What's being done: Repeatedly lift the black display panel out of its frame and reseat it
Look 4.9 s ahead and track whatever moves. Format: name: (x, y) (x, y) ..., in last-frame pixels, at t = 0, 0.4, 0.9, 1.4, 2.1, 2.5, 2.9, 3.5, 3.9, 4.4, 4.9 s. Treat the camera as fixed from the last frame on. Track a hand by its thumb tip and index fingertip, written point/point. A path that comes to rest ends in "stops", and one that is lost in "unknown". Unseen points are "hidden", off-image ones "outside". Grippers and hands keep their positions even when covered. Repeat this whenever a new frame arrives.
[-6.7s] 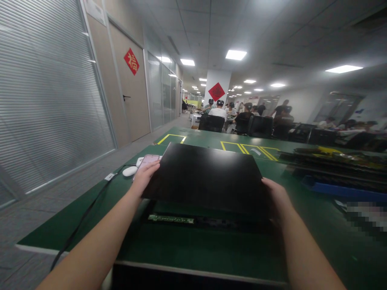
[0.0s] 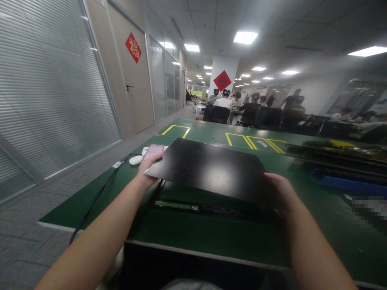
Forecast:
black display panel: (215, 171) (206, 168) (207, 168) (208, 168) (208, 170) (209, 170) (209, 172) stops
left hand: (165, 156)/(166, 152) (164, 155)/(167, 150) (166, 157)/(169, 151) (168, 158)/(169, 152) (169, 160)/(169, 154) (172, 162)/(174, 156) (173, 163)/(174, 158) (174, 165)/(176, 159) (175, 166)/(177, 161) stops
right hand: (264, 176)/(260, 175) (262, 177)/(259, 174) (264, 177)/(263, 171) (266, 176)/(264, 172) (266, 174)/(264, 172) (266, 174)/(265, 173) (265, 177)/(265, 176) (265, 179)/(264, 177) (265, 180)/(263, 180) stops

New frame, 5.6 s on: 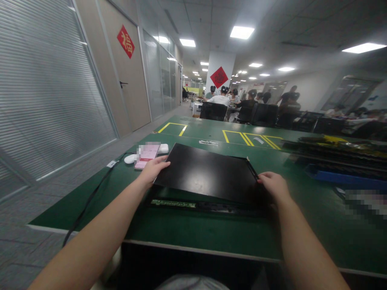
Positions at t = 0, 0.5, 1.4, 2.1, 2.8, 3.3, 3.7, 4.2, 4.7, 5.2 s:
left hand: (173, 164)/(174, 157) (174, 167)/(172, 162) (172, 172)/(170, 170) (171, 173)/(170, 171) (178, 180)/(177, 162) (176, 199)/(186, 180) (175, 201)/(187, 179) (174, 200)/(187, 182) (175, 199)/(187, 183) (168, 172)/(169, 168)
right hand: (261, 177)/(258, 178) (261, 177)/(258, 177) (260, 176)/(258, 177) (260, 176)/(258, 177) (260, 177)/(257, 178) (252, 180)/(247, 175) (251, 181)/(246, 176) (251, 180)/(245, 176) (251, 180)/(246, 176) (258, 180)/(254, 178)

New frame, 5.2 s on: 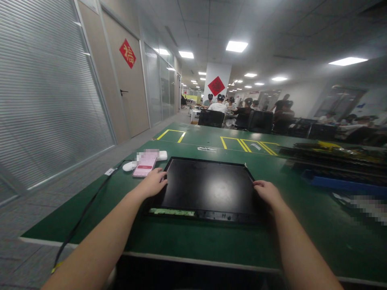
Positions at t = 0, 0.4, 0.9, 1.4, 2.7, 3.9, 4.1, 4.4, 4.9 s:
left hand: (166, 179)/(167, 175) (161, 180)/(168, 176) (160, 181)/(168, 175) (161, 181)/(169, 173) (165, 174)/(166, 163) (169, 175)/(169, 163) stops

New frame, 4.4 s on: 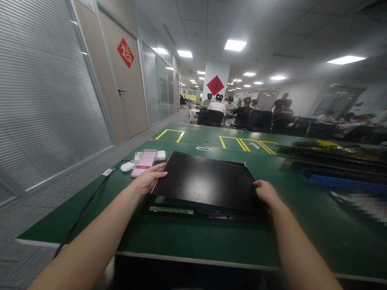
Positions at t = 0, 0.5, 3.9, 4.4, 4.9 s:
black display panel: (206, 179) (206, 179) (265, 167) (275, 171) (269, 172)
left hand: (169, 176)/(169, 163) (169, 175)/(169, 163) (169, 177)/(171, 171) (169, 178)/(171, 174) (171, 180)/(172, 175)
right hand: (257, 191)/(252, 184) (258, 191)/(252, 184) (293, 177)/(294, 176) (289, 180)/(292, 180) (278, 182)/(283, 182)

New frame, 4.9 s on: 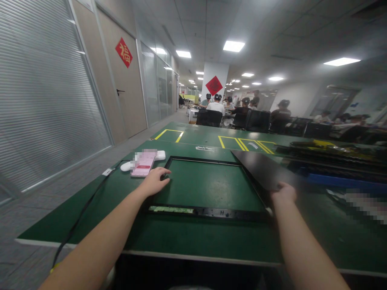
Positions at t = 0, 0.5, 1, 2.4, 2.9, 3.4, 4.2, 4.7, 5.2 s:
black display panel: (268, 172) (266, 172) hidden hidden hidden (230, 168) (203, 170) (201, 170) (204, 173)
left hand: (171, 179)/(172, 175) (171, 182)/(173, 176) (171, 184)/(174, 177) (171, 184)/(174, 177) (172, 178)/(173, 171) (163, 160)/(165, 160) (157, 163)/(161, 155) (158, 164)/(162, 155) (164, 168)/(166, 160)

